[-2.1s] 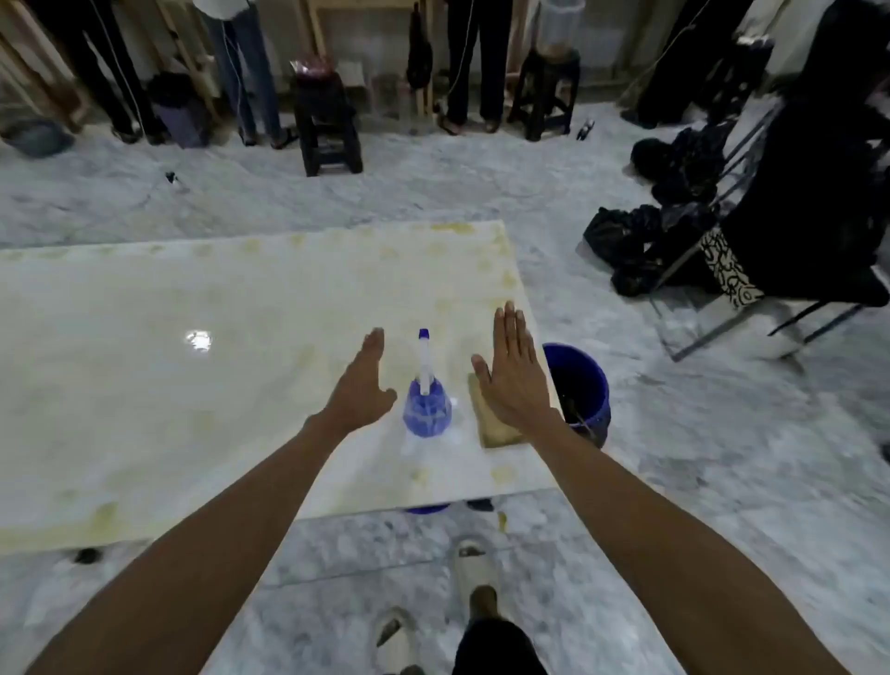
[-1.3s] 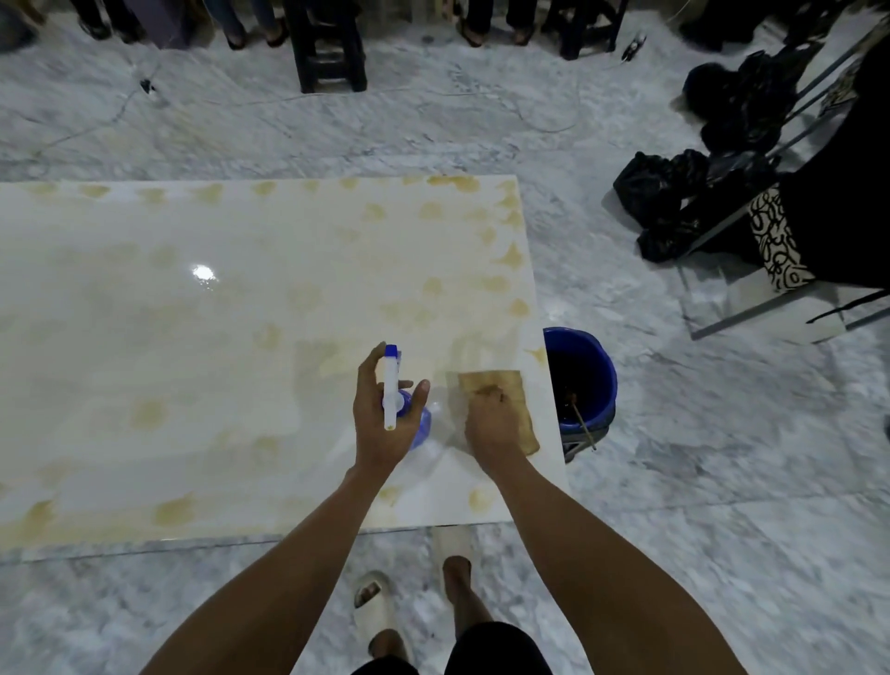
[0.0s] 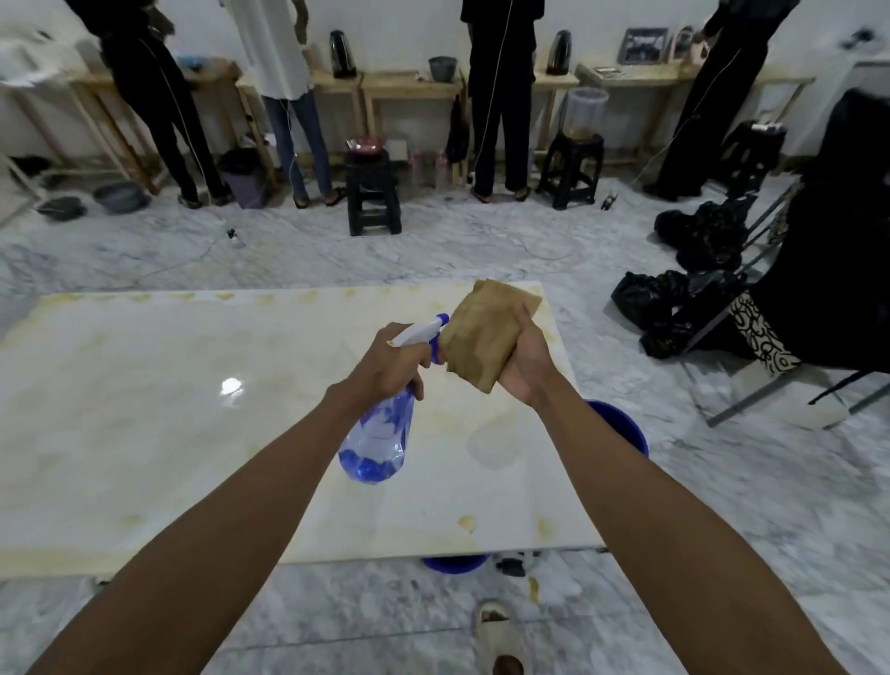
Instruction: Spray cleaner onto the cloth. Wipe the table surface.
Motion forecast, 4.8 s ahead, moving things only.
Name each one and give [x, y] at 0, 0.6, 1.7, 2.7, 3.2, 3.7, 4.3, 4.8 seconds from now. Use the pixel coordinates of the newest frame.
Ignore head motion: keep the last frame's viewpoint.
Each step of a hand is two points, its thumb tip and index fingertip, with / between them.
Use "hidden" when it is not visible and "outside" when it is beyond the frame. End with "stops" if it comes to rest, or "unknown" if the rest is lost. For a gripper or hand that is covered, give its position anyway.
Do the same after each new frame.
blue spray bottle: [384, 420] [390, 398] [438, 366] [431, 403] [416, 379] [396, 489] [384, 383] [366, 407]
tan cleaning cloth: [485, 333] [482, 314] [503, 327] [507, 358] [482, 326] [493, 459] [448, 297] [449, 355]
left hand: [425, 352]/[429, 365] [442, 337]/[440, 351] [448, 314]/[455, 324] [451, 339]/[457, 353] [432, 327]/[436, 337] [424, 417]/[423, 429] [404, 322]/[405, 335] [388, 349]/[391, 359]
right hand: [520, 302]/[478, 314] [511, 280]/[473, 291] [488, 334]/[487, 317] [506, 325]/[499, 328] [462, 336]/[463, 319] [470, 481]/[467, 449] [451, 297]/[443, 290] [426, 367]/[426, 346]

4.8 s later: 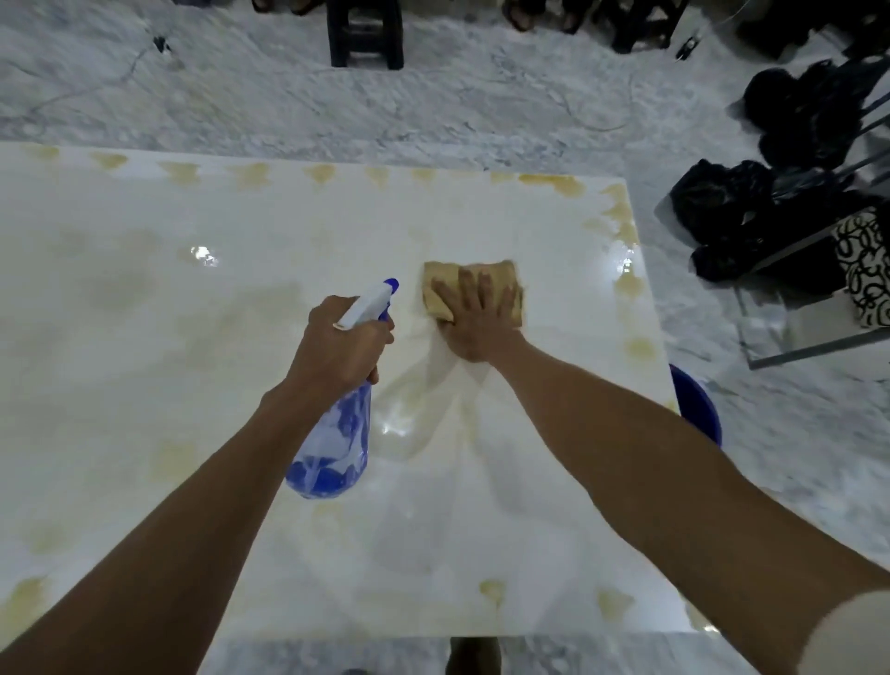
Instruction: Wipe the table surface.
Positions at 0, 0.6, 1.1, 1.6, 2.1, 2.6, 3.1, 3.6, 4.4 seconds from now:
blue spray bottle: [338, 422] [278, 636] [292, 358] [228, 519] outside outside [51, 519] [149, 342] outside
tan cleaning cloth: [473, 291] [474, 498] [428, 202] [408, 390] [343, 564] [228, 497] [301, 366] [369, 214] [301, 517]
left hand: [380, 324]/[385, 334] [342, 509]/[346, 515] [317, 267]/[330, 275] [286, 406]/[292, 423] [152, 614]/[154, 626] [19, 632]/outside [146, 360]/[160, 399] [205, 241]/[219, 268] [84, 549]/[113, 559]
right hand: [440, 318]/[441, 282] [447, 472]/[446, 453] [408, 218]/[411, 198] [370, 432]/[378, 387] [330, 524]/[313, 505] [268, 463]/[216, 442] [320, 307]/[292, 323] [341, 241]/[347, 210] [255, 538]/[269, 494]

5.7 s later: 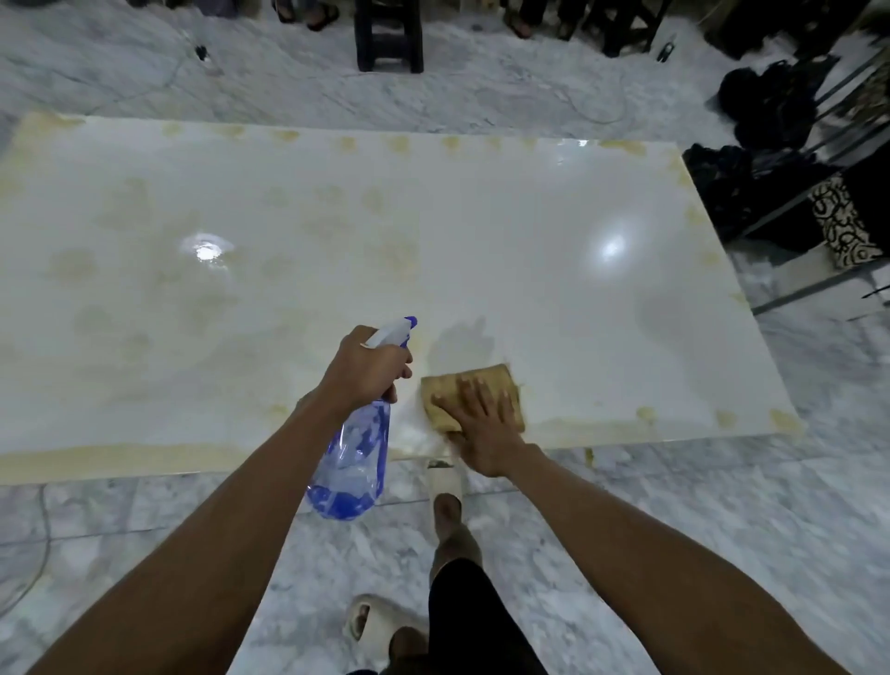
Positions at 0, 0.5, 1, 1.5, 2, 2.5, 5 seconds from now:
blue spray bottle: [356, 443] [310, 289] [304, 278] [285, 445] [254, 310] [219, 281] [135, 263]
tan cleaning cloth: [471, 398] [421, 163] [405, 212] [413, 392] [389, 155] [367, 225] [324, 216]
left hand: [407, 345]/[406, 371] [350, 191]/[356, 221] [334, 207]/[344, 225] [336, 351]/[339, 372] [298, 215]/[305, 240] [264, 208]/[274, 228] [171, 186]/[189, 200]
right hand: [447, 433]/[441, 396] [421, 175]/[414, 173] [383, 235]/[385, 211] [385, 418]/[388, 387] [386, 157]/[385, 157] [342, 247]/[345, 220] [295, 234]/[306, 210]

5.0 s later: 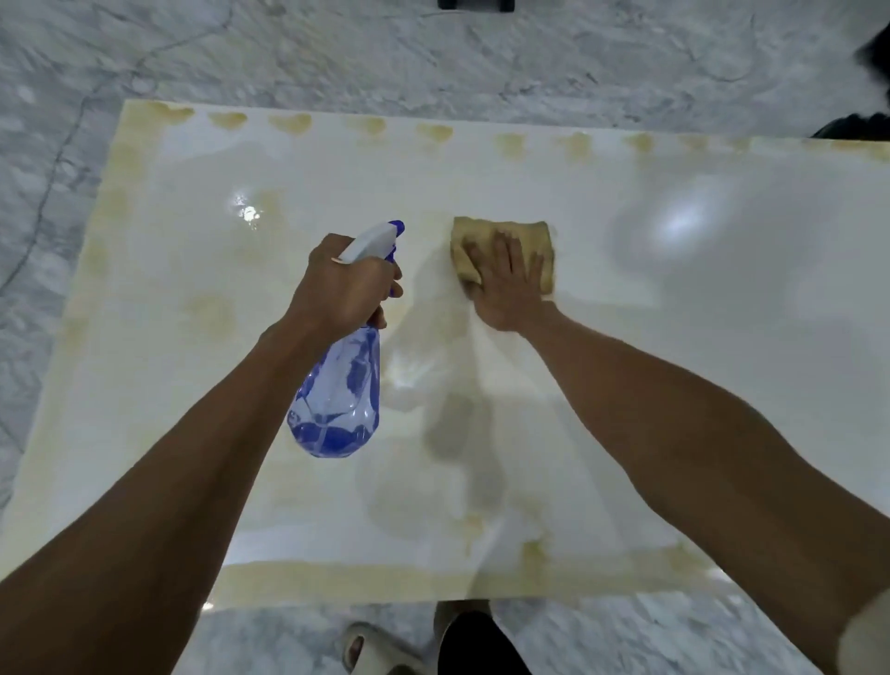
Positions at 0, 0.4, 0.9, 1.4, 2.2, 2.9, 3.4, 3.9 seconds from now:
blue spray bottle: [341, 373] [299, 636] [269, 432] [249, 393] [155, 527] [134, 423] outside [43, 420]
tan cleaning cloth: [502, 253] [509, 501] [482, 216] [432, 245] [418, 358] [361, 269] [345, 512] [335, 230]
left hand: [388, 264]/[400, 276] [362, 507]/[381, 506] [324, 296]/[340, 318] [297, 292]/[308, 302] [216, 399]/[243, 409] [173, 311]/[202, 316] [114, 572]/[144, 575] [86, 282]/[132, 304]
right hand: [467, 278]/[474, 242] [470, 542]/[471, 486] [483, 224]/[475, 216] [397, 273]/[405, 234] [414, 317]/[412, 313] [319, 286]/[335, 252] [306, 545]/[316, 493] [308, 195]/[319, 205]

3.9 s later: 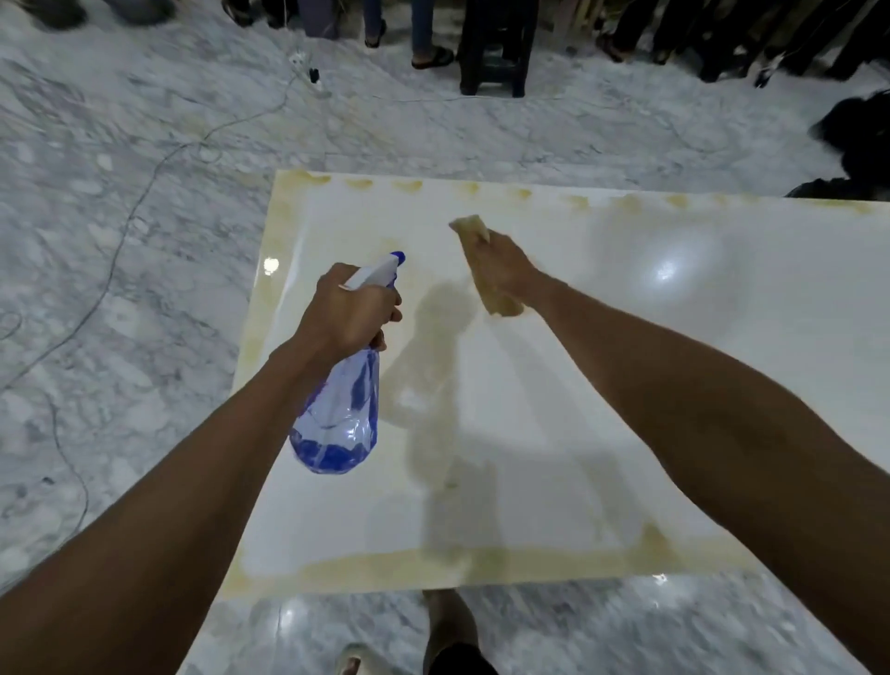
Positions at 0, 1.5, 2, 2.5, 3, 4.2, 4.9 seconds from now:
blue spray bottle: [342, 392] [237, 646] [245, 612] [270, 388] [236, 388] [217, 360] [104, 601]
tan cleaning cloth: [483, 264] [460, 407] [407, 377] [415, 235] [398, 262] hidden [334, 448]
left hand: [389, 292]/[396, 310] [331, 504]/[339, 509] [332, 466]/[336, 488] [309, 265]/[319, 291] [275, 294]/[284, 305] [237, 279]/[253, 283] [177, 462]/[180, 490]
right hand: [471, 238]/[466, 246] [527, 401]/[472, 377] [463, 352]/[405, 339] [404, 214]/[402, 243] [370, 287]/[374, 258] unknown

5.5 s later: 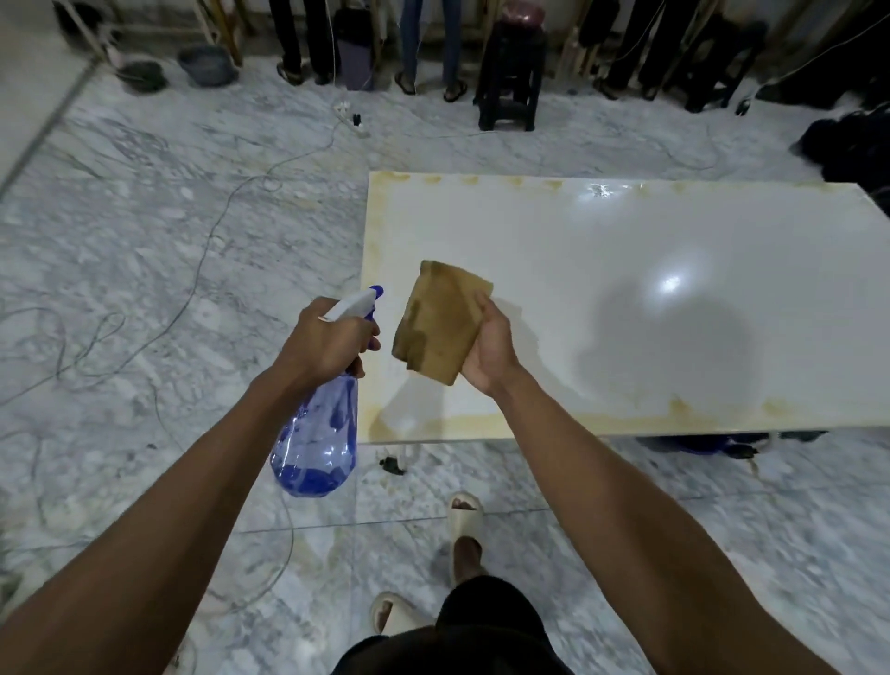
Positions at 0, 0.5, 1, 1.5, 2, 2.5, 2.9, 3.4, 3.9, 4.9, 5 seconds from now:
blue spray bottle: [321, 416] [298, 411] [304, 298] [282, 234] [282, 260] [284, 280] [267, 341] [240, 435] [231, 500] [163, 481] [141, 423]
tan cleaning cloth: [441, 322] [418, 263] [397, 224] [387, 141] [386, 175] [381, 204] [381, 259] [377, 344] [376, 412] [326, 333] [305, 291]
left hand: [366, 328]/[374, 342] [353, 297]/[356, 320] [344, 211]/[336, 227] [309, 168]/[313, 185] [301, 215]/[310, 219] [307, 229]/[313, 236] [296, 282]/[301, 290] [276, 363]/[287, 372] [278, 422]/[292, 426] [218, 375]/[213, 386] [198, 322]/[196, 331]
right hand: [474, 292]/[440, 297] [462, 240]/[416, 230] [427, 202]/[392, 201] [381, 137]/[381, 147] [368, 189]/[370, 180] [357, 213]/[363, 208] [358, 278]/[363, 259] [350, 368]/[355, 339] [342, 435]/[352, 404] [377, 296]/[326, 296] [355, 257]/[308, 261]

